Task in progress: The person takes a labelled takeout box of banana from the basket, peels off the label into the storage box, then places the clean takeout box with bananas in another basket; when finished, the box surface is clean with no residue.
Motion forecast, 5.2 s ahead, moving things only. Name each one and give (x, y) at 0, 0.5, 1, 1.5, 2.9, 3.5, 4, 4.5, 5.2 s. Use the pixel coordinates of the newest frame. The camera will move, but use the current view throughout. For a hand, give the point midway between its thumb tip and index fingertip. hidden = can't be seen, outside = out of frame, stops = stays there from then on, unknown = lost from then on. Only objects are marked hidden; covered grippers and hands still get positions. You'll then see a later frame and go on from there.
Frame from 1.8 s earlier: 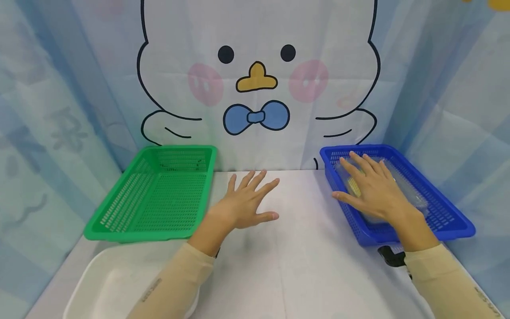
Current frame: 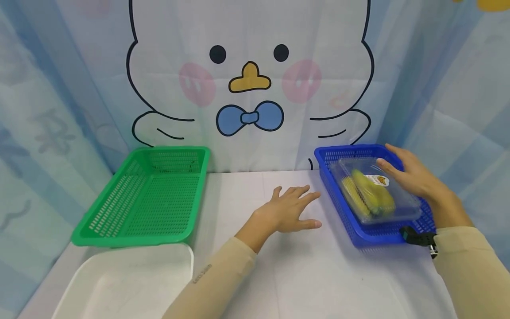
clear plastic takeout box of bananas: (374, 190) (374, 190) (374, 190) (376, 189) (377, 191) (381, 185) (387, 178) (389, 171) (364, 165)
white banana label sticker: (378, 180) (378, 180) (378, 180) (379, 181) (377, 182) (383, 175) (390, 166) (396, 157) (372, 149)
left hand: (321, 206) (336, 205) (347, 207) (348, 204) (352, 211) (351, 210) (351, 208) (340, 206) (295, 186)
right hand: (381, 152) (387, 154) (390, 165) (391, 174) (392, 177) (401, 169) (410, 159) (416, 150) (393, 142)

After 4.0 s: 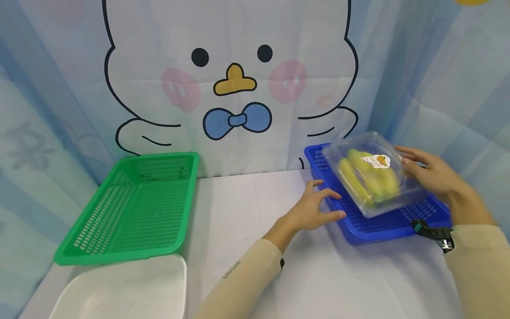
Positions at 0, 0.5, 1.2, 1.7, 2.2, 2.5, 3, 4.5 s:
clear plastic takeout box of bananas: (375, 174) (377, 166) (353, 162) (328, 168) (299, 182) (289, 190) (275, 209) (254, 238)
white banana label sticker: (378, 161) (384, 152) (361, 145) (335, 148) (306, 163) (296, 172) (280, 191) (254, 222)
left hand: (343, 206) (332, 204) (286, 186) (268, 174) (238, 167) (227, 170) (224, 189) (228, 234)
right hand: (397, 153) (403, 144) (380, 137) (352, 139) (320, 150) (308, 157) (292, 174) (260, 202)

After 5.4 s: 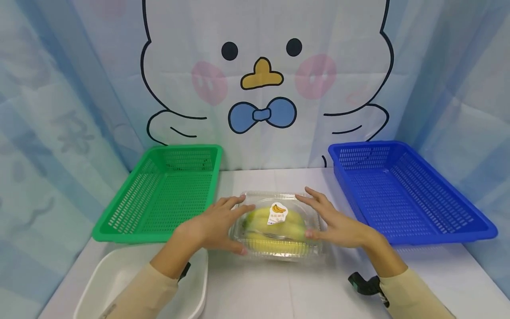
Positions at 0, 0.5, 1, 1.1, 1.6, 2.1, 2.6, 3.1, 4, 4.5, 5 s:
white banana label sticker: (277, 214) (278, 211) (280, 209) (280, 209) (280, 209) (279, 208) (279, 208) (279, 208) (277, 208) (277, 206) (282, 197)
right hand: (301, 213) (302, 224) (305, 222) (305, 223) (304, 221) (301, 211) (289, 206) (281, 212) (283, 216) (282, 211) (286, 201)

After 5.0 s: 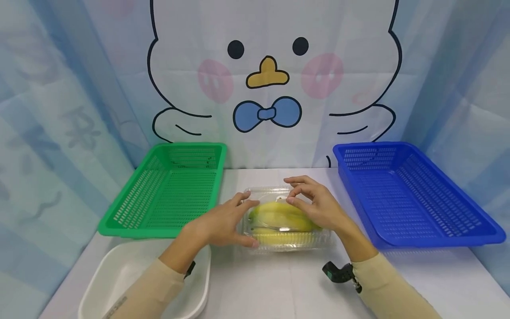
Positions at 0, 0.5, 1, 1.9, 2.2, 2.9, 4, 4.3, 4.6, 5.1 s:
white banana label sticker: (286, 197) (288, 183) (270, 180) (218, 197) (205, 205) (181, 230) (155, 248) (151, 253) (148, 260) (149, 264)
left hand: (261, 221) (264, 216) (245, 214) (194, 216) (185, 223) (159, 231) (121, 260) (120, 260) (124, 261) (130, 256)
right hand: (290, 200) (290, 190) (272, 187) (223, 205) (213, 212) (189, 233) (165, 250) (160, 255) (157, 262) (156, 267)

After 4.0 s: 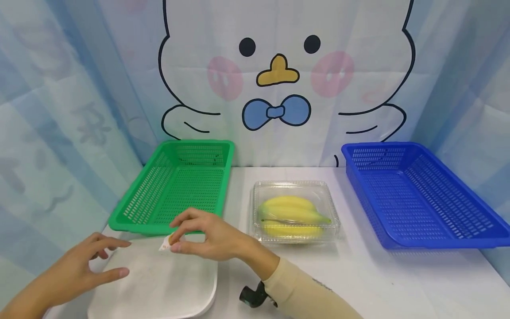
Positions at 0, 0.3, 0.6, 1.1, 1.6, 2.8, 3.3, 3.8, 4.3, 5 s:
white banana label sticker: (167, 244) (163, 249) (160, 256) (161, 260) (157, 277) (162, 287) (164, 288) (163, 288) (165, 287) (171, 288)
left hand: (132, 256) (131, 255) (134, 256) (141, 252) (140, 252) (139, 255) (139, 255) (139, 255) (139, 255) (127, 243)
right hand: (177, 246) (172, 251) (168, 257) (168, 263) (164, 278) (169, 284) (170, 292) (171, 294) (172, 292) (190, 270)

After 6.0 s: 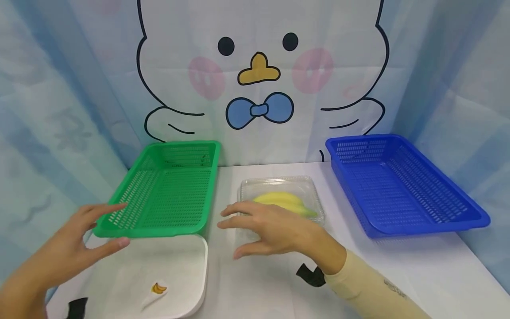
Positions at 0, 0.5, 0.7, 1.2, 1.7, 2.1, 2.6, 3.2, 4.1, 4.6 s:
left hand: (133, 221) (177, 210) (190, 210) (207, 212) (228, 211) (244, 212) (255, 216) (256, 216) (258, 213) (259, 206)
right hand: (228, 241) (255, 230) (263, 226) (286, 213) (297, 209) (302, 206) (304, 207) (307, 211) (307, 209) (309, 205)

